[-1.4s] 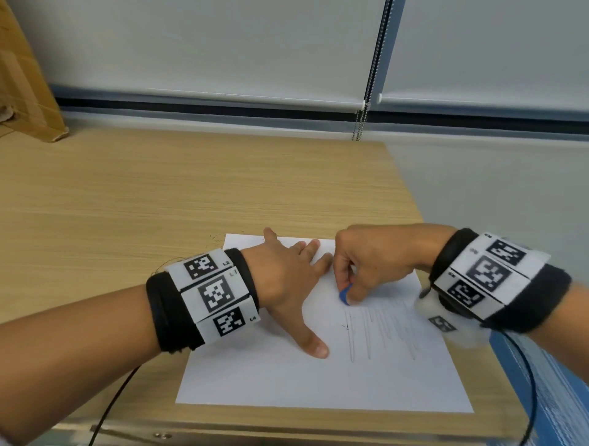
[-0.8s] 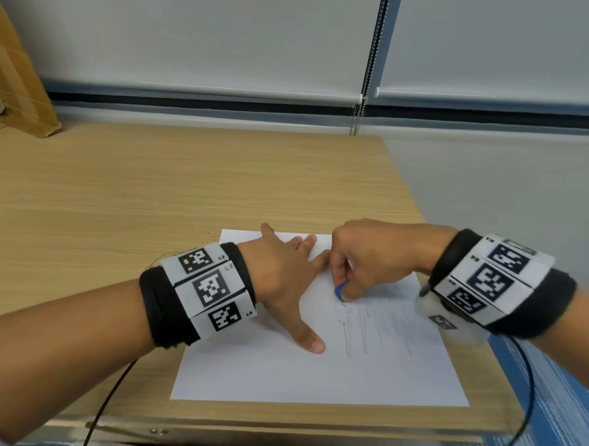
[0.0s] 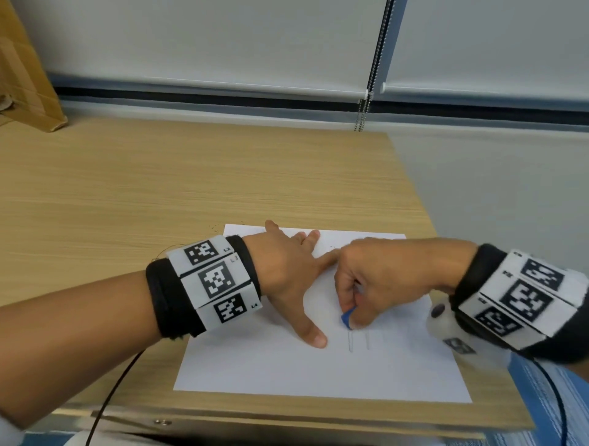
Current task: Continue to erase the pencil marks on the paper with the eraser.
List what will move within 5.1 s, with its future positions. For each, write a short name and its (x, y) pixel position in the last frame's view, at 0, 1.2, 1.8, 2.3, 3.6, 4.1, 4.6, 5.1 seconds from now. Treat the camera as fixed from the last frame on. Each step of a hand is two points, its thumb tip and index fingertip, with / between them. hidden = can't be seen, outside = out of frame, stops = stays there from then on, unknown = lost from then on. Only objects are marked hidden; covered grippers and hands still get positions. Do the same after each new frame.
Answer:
blue eraser: (348, 318) (345, 294) (355, 312) (354, 261) (359, 268) (367, 293) stops
right hand: (341, 326)/(346, 317) (339, 303)/(352, 297) (349, 322)/(362, 318) (347, 270)/(359, 271) (340, 275)/(375, 274) (344, 301)/(387, 295) (345, 298)/(391, 295) (345, 304)/(388, 297)

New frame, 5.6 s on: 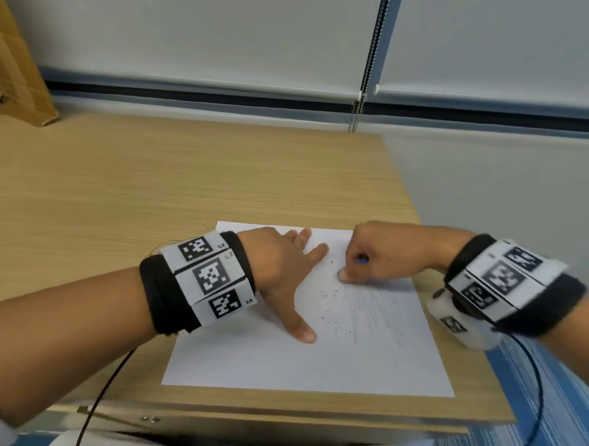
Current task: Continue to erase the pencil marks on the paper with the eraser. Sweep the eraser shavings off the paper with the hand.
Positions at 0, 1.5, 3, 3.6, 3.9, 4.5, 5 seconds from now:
blue eraser: (359, 262) (416, 362) (423, 355) (424, 355) (422, 355) stops
left hand: (310, 339)/(328, 241) (309, 333)/(310, 244) (351, 382)/(350, 293) (381, 338)/(371, 264) (360, 314)/(343, 251) (322, 282)/(290, 225) (316, 300)/(296, 238)
right hand: (337, 275)/(377, 271) (409, 357)/(394, 364) (444, 359)/(405, 363) (463, 360)/(404, 356) (461, 361)/(403, 357) (447, 356)/(406, 360) (439, 354)/(411, 359)

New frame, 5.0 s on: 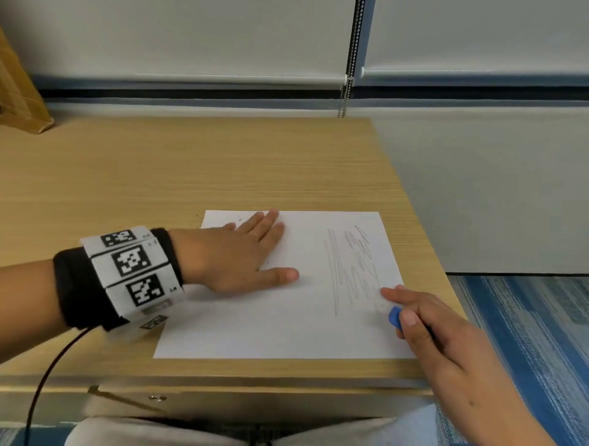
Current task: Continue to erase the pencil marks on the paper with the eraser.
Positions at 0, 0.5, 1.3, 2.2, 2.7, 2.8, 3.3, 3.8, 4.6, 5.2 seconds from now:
blue eraser: (396, 317) (398, 269) (329, 227) (332, 241) (324, 230) (328, 243) (327, 242) (328, 249) (329, 260) (330, 280)
left hand: (299, 276)/(283, 222) (313, 284)/(314, 211) (313, 285)/(319, 210) (312, 286)/(319, 211) (313, 285)/(319, 212) (312, 285)/(318, 213) (312, 286)/(317, 213) (314, 285)/(319, 204) (319, 323)/(329, 230) (322, 323)/(328, 226)
right hand: (413, 316)/(390, 325) (380, 271)/(396, 297) (329, 223)/(345, 226) (323, 248)/(329, 247) (324, 241)/(334, 237) (328, 254)/(336, 247) (330, 253)/(341, 249) (327, 259)/(339, 253) (327, 273)/(339, 268) (327, 293)/(340, 292)

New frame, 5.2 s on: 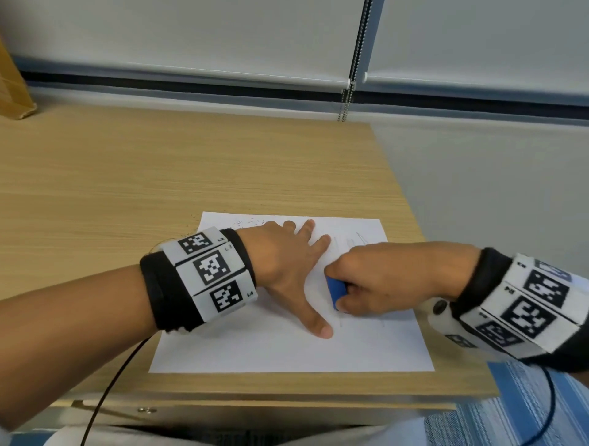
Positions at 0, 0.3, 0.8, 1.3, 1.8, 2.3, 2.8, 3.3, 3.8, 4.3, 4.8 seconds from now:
blue eraser: (337, 292) (339, 293) (340, 287) (334, 225) (340, 249) (334, 237) (337, 271) (343, 263) (347, 269) (352, 283) (351, 288)
left hand: (327, 335)/(332, 234) (326, 335)/(330, 234) (326, 335)/(322, 230) (323, 332)/(321, 229) (322, 333)/(322, 228) (323, 333)/(324, 228) (323, 333)/(322, 229) (322, 335)/(329, 230) (323, 337)/(332, 231) stops
right hand: (333, 305)/(348, 305) (334, 309)/(347, 309) (337, 303)/(354, 301) (333, 236)/(345, 235) (339, 259)/(350, 256) (334, 253)/(346, 249) (336, 281)/(345, 277) (341, 275)/(347, 273) (344, 284)/(355, 278) (353, 295)/(364, 293) (349, 302)/(361, 294)

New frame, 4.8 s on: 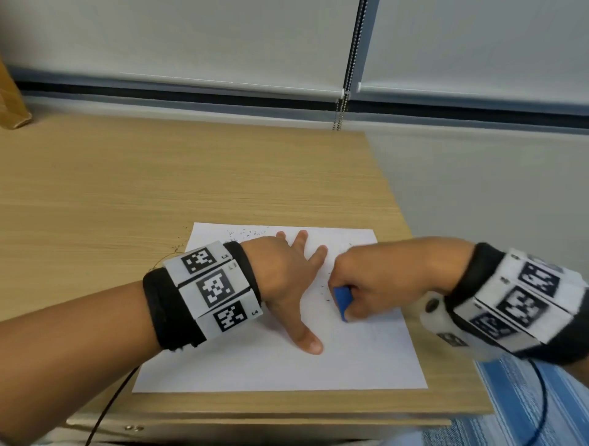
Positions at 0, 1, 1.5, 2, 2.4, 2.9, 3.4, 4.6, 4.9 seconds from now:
blue eraser: (342, 301) (341, 243) (357, 295) (358, 290) (374, 313) (338, 238) (346, 253) (336, 244) (342, 244)
left hand: (314, 351)/(327, 243) (315, 351)/(328, 242) (314, 350)/(332, 242) (314, 352)/(336, 244) (326, 339)/(340, 254) (333, 320)/(325, 243) (336, 318)/(335, 234) (322, 326)/(327, 236) (325, 325)/(331, 233)
right hand: (341, 315)/(353, 307) (340, 259)/(349, 258) (354, 307)/(365, 304) (357, 304)/(367, 301) (371, 331)/(378, 325) (335, 252)/(340, 250) (345, 264)/(352, 265) (337, 252)/(341, 257) (340, 255)/(344, 258)

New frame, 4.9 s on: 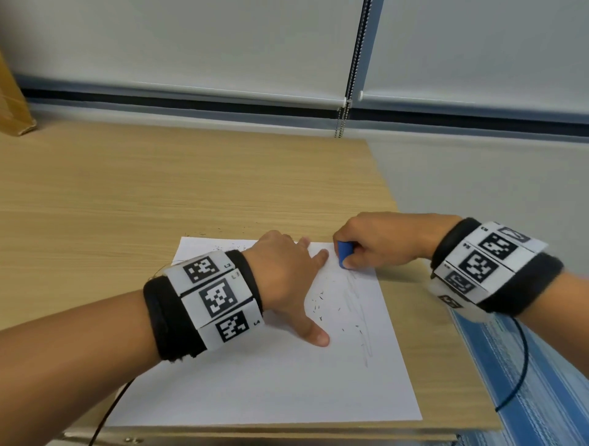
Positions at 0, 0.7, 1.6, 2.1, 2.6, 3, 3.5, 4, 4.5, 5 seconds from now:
blue eraser: (345, 253) (340, 266) (348, 246) (340, 245) (330, 265) (342, 247) (346, 266) (352, 273) (356, 274) (362, 284)
right hand: (343, 264)/(347, 267) (340, 272)/(347, 276) (345, 256)/(351, 256) (341, 255)/(345, 258) (331, 272)/(340, 278) (336, 257)/(349, 257) (342, 275)/(349, 286) (349, 280)/(366, 279) (362, 279)/(368, 283) (361, 290)/(361, 286)

